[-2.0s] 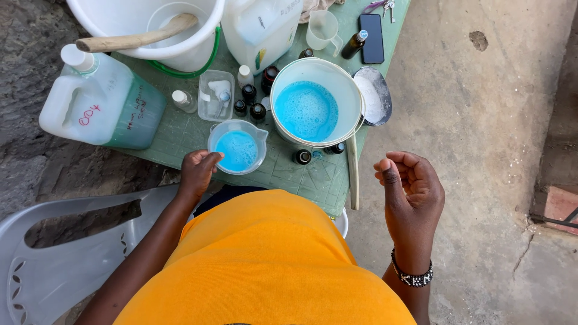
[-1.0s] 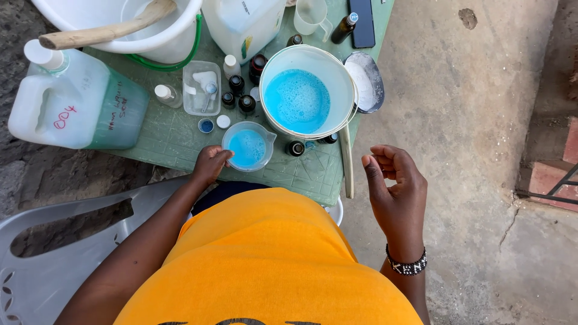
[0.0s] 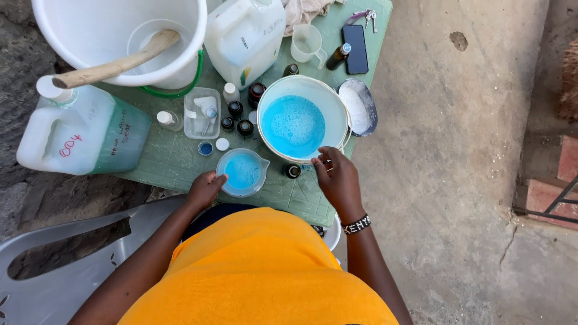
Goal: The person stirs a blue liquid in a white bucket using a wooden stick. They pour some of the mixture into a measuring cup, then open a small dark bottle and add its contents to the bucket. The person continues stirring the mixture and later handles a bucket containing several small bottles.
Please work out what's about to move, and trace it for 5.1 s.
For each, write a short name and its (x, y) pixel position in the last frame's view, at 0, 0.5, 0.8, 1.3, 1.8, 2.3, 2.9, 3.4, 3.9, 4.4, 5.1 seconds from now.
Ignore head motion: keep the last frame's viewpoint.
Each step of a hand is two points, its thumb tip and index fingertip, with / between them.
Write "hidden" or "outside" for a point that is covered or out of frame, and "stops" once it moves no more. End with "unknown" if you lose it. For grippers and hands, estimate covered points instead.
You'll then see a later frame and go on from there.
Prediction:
tall amber bottle with white and blue cap: (338, 58) (338, 58) (335, 62) (354, 59) (308, 157) (303, 171) (300, 181) (299, 169) (303, 174) (313, 183) (313, 200)
left hand: (223, 175)/(221, 187) (223, 174)/(218, 187) (225, 170)/(219, 180) (253, 138)/(246, 116) (299, 165)/(306, 145) (308, 183)/(308, 166) (297, 202)/(308, 191) (295, 178)/(299, 156) (294, 175)/(300, 159) (303, 183)/(307, 170) (309, 220)/(321, 196)
right hand: (315, 159)/(320, 149) (344, 57)/(356, 42) (342, 61)/(346, 54) (374, 57)/(380, 64) (326, 138)/(337, 174) (332, 146)/(331, 189) (331, 150)/(320, 188) (346, 144)/(339, 188) (340, 157)/(330, 198) (336, 160)/(336, 204) (346, 174)/(333, 212)

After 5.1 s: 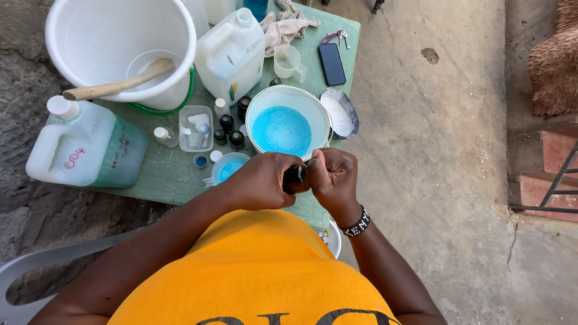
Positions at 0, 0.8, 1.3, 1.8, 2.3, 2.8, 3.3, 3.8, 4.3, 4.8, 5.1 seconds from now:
tall amber bottle with white and blue cap: (294, 177) (265, 130) (266, 140) (263, 138) (263, 143) (267, 141) (285, 148) (282, 154) (272, 163) (166, 144) (154, 166)
left hand: (293, 197)/(303, 177) (281, 157)/(273, 142) (279, 167)/(274, 157) (275, 164)/(269, 155) (274, 169)/(268, 161) (274, 167)/(267, 156) (281, 178)/(284, 154) (281, 181)/(288, 155) (271, 187)/(287, 163) (186, 159)/(168, 138) (172, 172)/(156, 160)
right hand: (319, 146)/(313, 184) (321, 95)/(325, 103) (324, 67)/(344, 66) (318, 68)/(340, 64) (317, 66)/(341, 64) (324, 104)/(329, 109) (292, 143)/(306, 168) (297, 139)/(296, 169) (289, 155)/(301, 179) (360, 138)/(378, 137) (419, 120)/(434, 117)

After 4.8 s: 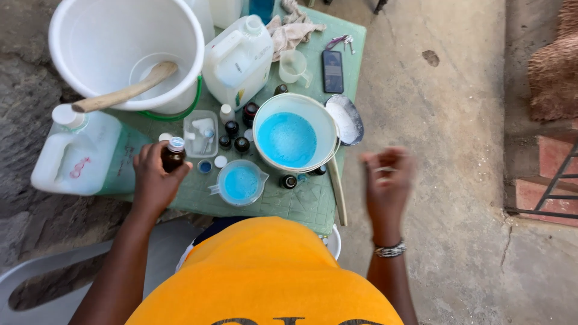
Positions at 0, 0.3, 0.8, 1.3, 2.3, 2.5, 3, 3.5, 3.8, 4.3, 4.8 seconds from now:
tall amber bottle with white and blue cap: (172, 156) (157, 174) (159, 167) (163, 166) stops
small open dark bottle: (288, 181) (288, 181) (288, 181) (288, 181) (288, 181) (288, 181) (290, 182) (294, 182) (303, 183) stops
left hand: (191, 169)/(173, 147) (175, 179)/(159, 167) (178, 168)/(159, 160) (177, 169)/(159, 159) (225, 183)/(216, 185) (223, 185)/(217, 188) (219, 189)/(216, 195) (216, 190)/(212, 195) (218, 189)/(218, 196) (227, 186)/(225, 192) (227, 186)/(222, 188)
right hand: (369, 156)/(387, 155) (433, 144)/(446, 141) (394, 163)/(400, 153) (347, 178)/(355, 158) (343, 173)/(353, 166) (336, 178)/(342, 176) (287, 189)/(296, 174) (293, 186)/(300, 181) (302, 187)/(310, 183) (301, 188)/(312, 183) (323, 179)/(331, 177)

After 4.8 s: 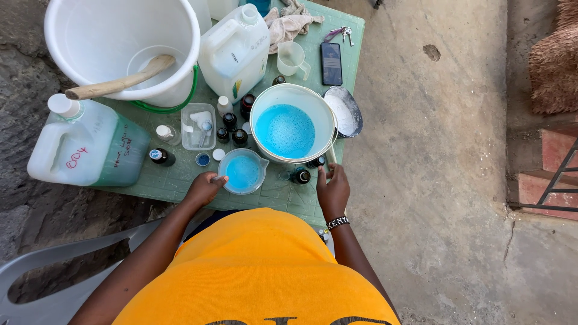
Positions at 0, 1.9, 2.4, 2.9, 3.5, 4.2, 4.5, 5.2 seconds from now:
left hand: (224, 178)/(220, 181) (225, 177)/(223, 182) (226, 176)/(221, 187) (225, 175)/(221, 185) (227, 174)/(223, 174) (229, 174)/(221, 176) (209, 185)/(197, 164) (220, 193)/(207, 171)

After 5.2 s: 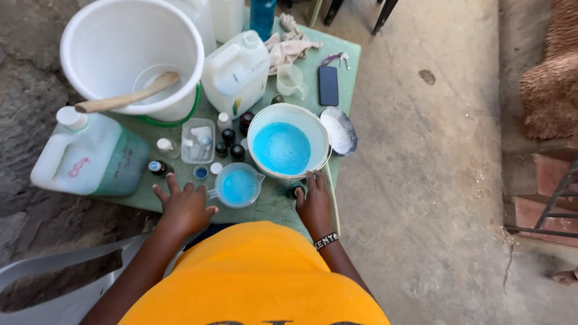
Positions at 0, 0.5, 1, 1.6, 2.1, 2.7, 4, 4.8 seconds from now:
flat wooden stirring stick: (331, 193) (331, 193) (331, 193) (327, 187) (334, 184) (363, 167) (290, 148) (292, 168)
left hand: (214, 208)/(203, 186) (221, 210)/(209, 185) (222, 209)/(210, 196) (220, 206)/(208, 188) (250, 188)/(253, 159) (252, 198)/(263, 166) stops
right hand: (297, 190)/(306, 174) (297, 193)/(307, 174) (297, 195)/(306, 175) (327, 211)/(337, 203) (340, 219)/(342, 222) (402, 211)/(419, 201) (289, 153)/(292, 144) (289, 174)/(294, 166)

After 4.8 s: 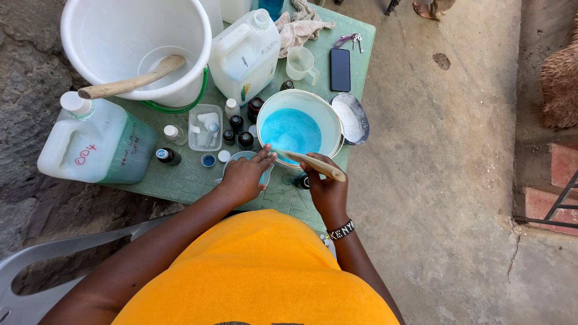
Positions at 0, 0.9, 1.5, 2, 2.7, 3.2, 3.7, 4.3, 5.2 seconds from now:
flat wooden stirring stick: (310, 162) (323, 161) (326, 147) (330, 160) (340, 147) (321, 158) (336, 145) (318, 160) (324, 166)
right hand: (302, 164)/(307, 156) (317, 163)/(321, 154) (320, 150)/(326, 144) (332, 158)/(339, 160) (334, 149)/(341, 140) (320, 160)/(328, 152) (332, 147)/(339, 139) (319, 164)/(327, 156) (322, 164)/(329, 156)

